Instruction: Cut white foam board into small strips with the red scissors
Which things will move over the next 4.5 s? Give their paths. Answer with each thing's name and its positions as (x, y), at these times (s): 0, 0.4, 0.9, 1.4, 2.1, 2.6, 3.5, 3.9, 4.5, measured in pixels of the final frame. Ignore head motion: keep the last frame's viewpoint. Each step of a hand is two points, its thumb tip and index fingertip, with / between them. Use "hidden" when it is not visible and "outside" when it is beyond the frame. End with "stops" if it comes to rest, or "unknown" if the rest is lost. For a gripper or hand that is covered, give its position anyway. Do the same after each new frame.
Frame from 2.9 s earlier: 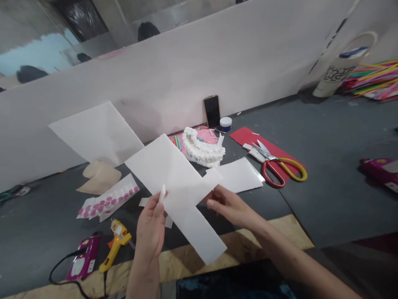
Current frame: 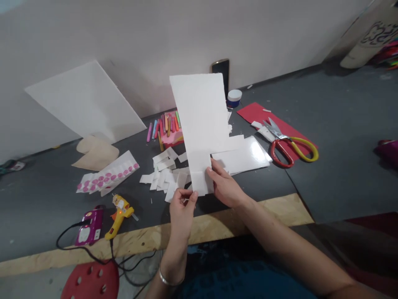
large notched white foam board: (201, 125) (200, 122) (195, 133) (193, 127) (189, 125) (194, 133) (191, 130) (189, 120) (176, 127)
left hand: (196, 191)/(192, 195) (198, 190)/(192, 194) (201, 199)/(203, 187) (199, 195)/(199, 184) (197, 187)/(198, 189) (202, 196)/(194, 182) (196, 199)/(197, 192) (187, 190)/(184, 179) (192, 187)/(192, 185)
right hand: (207, 167)/(200, 158) (202, 174)/(198, 167) (202, 176)/(200, 166) (200, 176)/(199, 164) (201, 177)/(199, 164) (203, 175)/(201, 165) (196, 179)/(195, 169) (195, 182)/(195, 170) (194, 184)/(191, 168)

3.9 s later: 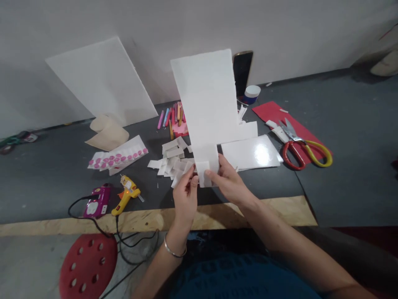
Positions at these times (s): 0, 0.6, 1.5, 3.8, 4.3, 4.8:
large notched white foam board: (207, 106) (192, 113) (188, 124) (158, 93) (170, 92) (172, 96)
scissors with red and yellow handles: (299, 145) (299, 145) (299, 145) hidden (240, 193) (239, 194)
small white foam template piece: (202, 173) (199, 170) hidden (195, 153) (201, 157) (202, 159)
left hand: (196, 176)/(194, 166) (201, 175)/(200, 173) (201, 176)/(202, 179) (194, 154)/(187, 157) (202, 156)/(195, 158) (203, 159)/(198, 160)

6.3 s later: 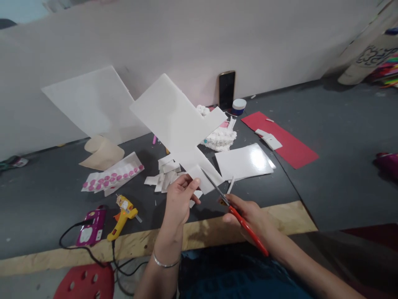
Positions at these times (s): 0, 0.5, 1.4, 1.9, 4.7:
large notched white foam board: (173, 122) (180, 122) (180, 123) (180, 120) (244, 193)
scissors with red and yellow handles: (233, 211) (233, 211) (234, 209) (232, 208) (342, 151)
small white foam template piece: (201, 179) (205, 182) (205, 181) (204, 181) (185, 168)
left hand: (200, 179)/(197, 180) (204, 180)/(202, 181) (204, 180)/(203, 180) (202, 179)/(199, 179) (182, 168)/(189, 166)
right hand: (219, 213)/(218, 207) (220, 211)/(216, 205) (218, 208)/(217, 205) (220, 213)/(216, 208) (291, 166)/(290, 143)

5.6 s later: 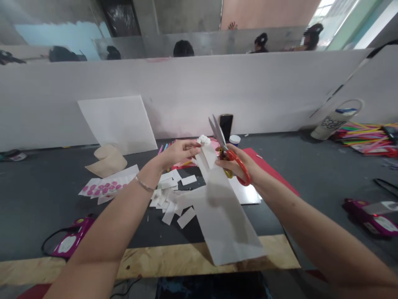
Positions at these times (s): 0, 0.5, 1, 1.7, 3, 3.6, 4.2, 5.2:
large notched white foam board: (223, 214) (204, 215) (193, 193) (169, 204) (147, 193) (153, 196) (156, 194) (159, 194)
scissors with red and yellow handles: (229, 153) (238, 168) (251, 161) (242, 187) hidden (230, 218) (230, 218) (227, 219)
small white foam template piece: (209, 154) (215, 160) (234, 151) (231, 172) hidden hidden hidden hidden
left hand: (202, 151)/(205, 147) (212, 157)/(213, 148) (189, 150)/(192, 150) (212, 197)/(204, 191) (193, 179)/(190, 179) (198, 182)/(191, 176) (200, 183)/(193, 177) (201, 186)/(195, 183)
right hand: (214, 162)/(218, 154) (219, 171)/(224, 161) (234, 157)/(240, 157) (229, 178)/(236, 178) unknown

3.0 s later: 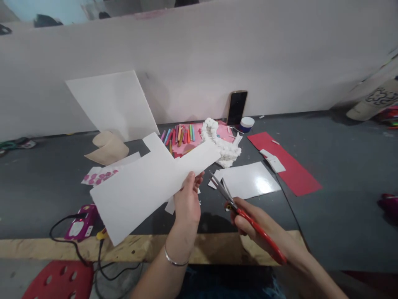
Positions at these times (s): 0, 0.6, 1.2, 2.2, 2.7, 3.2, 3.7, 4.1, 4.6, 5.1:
large notched white foam board: (143, 187) (149, 190) (152, 188) (157, 188) (157, 189) (152, 184) (158, 182) (147, 178) (183, 176) (105, 170)
scissors with red and yellow handles: hidden (237, 216) (237, 215) (233, 216) (233, 218) (265, 186) (246, 181) (251, 183) (244, 184) (239, 182)
small white foam rectangle: hidden hidden hidden (220, 169) (220, 170) (223, 175) (219, 182) (220, 183) (223, 185) (219, 191)
left hand: (195, 171)/(192, 170) (201, 175)/(192, 167) (203, 176)/(195, 168) (204, 179)/(197, 175) (204, 180)/(198, 178) (203, 181)/(198, 180) (199, 186)/(195, 183) (198, 185)/(195, 184) (207, 187)/(208, 190) (161, 178)/(157, 178)

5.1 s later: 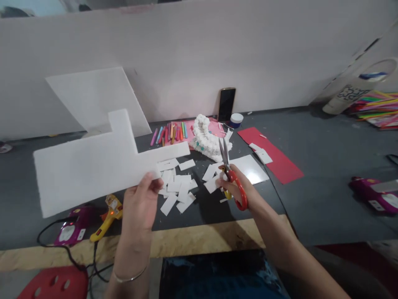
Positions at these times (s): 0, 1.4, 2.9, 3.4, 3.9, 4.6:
large notched white foam board: (96, 168) (97, 196) (146, 175) (142, 173) (140, 168) (140, 145)
scissors with red and yellow handles: (230, 174) (249, 183) (260, 184) stops
small white foam rectangle: (213, 184) (204, 173) hidden hidden hidden hidden
narrow white foam strip: (172, 151) (173, 166) (210, 178) (210, 179) (210, 181) (200, 183)
left hand: (155, 173)/(151, 174) (165, 183)/(163, 183) (193, 189)/(193, 187) (196, 190)/(195, 188) (193, 188)/(196, 187) (196, 182)/(178, 172)
right hand: (215, 180)/(219, 170) (245, 188)/(240, 174) (218, 181)/(212, 172) (218, 184)/(212, 175) (218, 186)/(212, 179) (205, 190)/(205, 183)

